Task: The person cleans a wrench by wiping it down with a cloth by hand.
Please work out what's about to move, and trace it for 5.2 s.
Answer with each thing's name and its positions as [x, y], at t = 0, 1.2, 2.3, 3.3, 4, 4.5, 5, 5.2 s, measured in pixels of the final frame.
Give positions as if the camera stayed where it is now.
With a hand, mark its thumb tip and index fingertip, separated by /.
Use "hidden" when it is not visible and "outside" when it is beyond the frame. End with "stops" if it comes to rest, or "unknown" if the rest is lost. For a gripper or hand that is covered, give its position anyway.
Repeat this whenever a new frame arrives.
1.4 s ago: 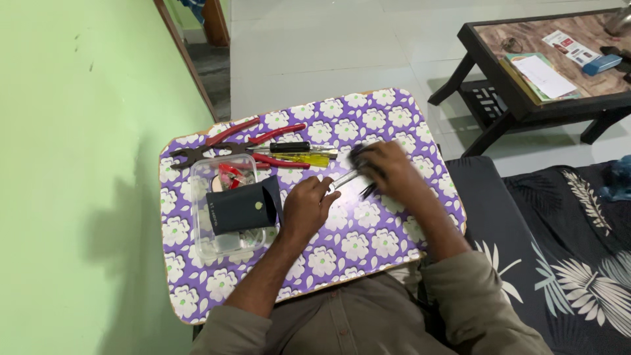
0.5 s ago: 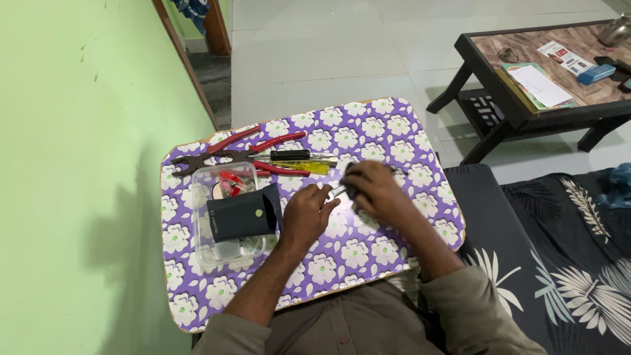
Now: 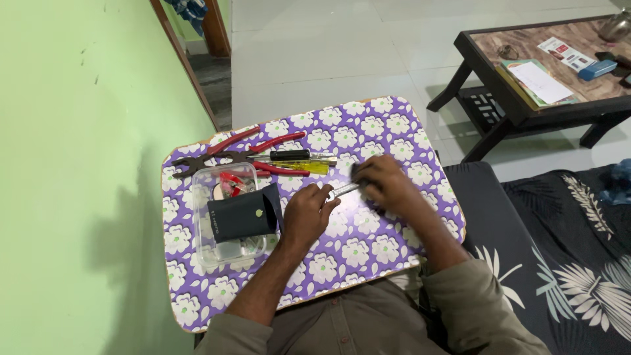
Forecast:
dark cloth: [365, 180] [380, 171] [377, 169] [373, 170] [354, 187] [371, 171] [348, 192] [376, 170]
left hand: [338, 202]/[330, 189] [340, 201]/[333, 190] [339, 199]/[330, 192] [333, 196]/[331, 175] [341, 202]/[331, 187] stops
right hand: [364, 194]/[355, 185] [370, 183]/[363, 171] [374, 183]/[369, 164] [370, 183]/[363, 162] [356, 202]/[345, 186] [372, 182]/[364, 162] [355, 205]/[346, 190] [376, 181]/[369, 166]

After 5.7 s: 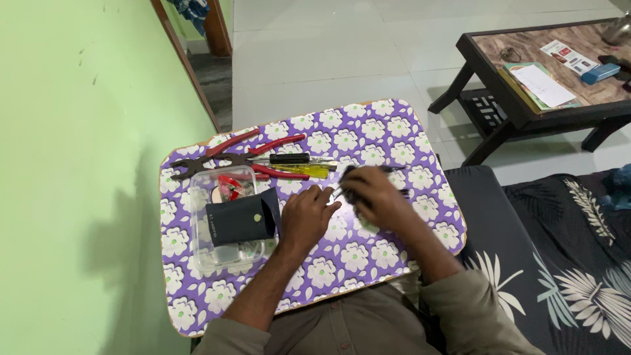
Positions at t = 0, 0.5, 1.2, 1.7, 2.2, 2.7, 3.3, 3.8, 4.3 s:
dark cloth: [355, 188] [353, 188] [364, 182] [353, 189] [372, 172] [363, 181] [369, 177] [373, 172] [347, 198]
right hand: [361, 198]/[350, 182] [358, 206]/[342, 192] [364, 189]/[357, 176] [358, 205]/[341, 187] [366, 184]/[357, 166] [365, 190]/[357, 174] [365, 192]/[355, 181] [371, 186]/[363, 160] [358, 203]/[341, 186]

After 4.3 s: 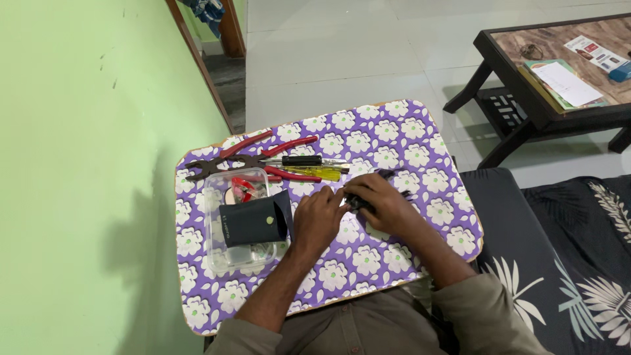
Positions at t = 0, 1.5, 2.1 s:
dark cloth: [359, 199] [361, 201] [381, 176]
right hand: [370, 205]/[353, 188] [371, 205]/[359, 194] [383, 185]/[373, 167]

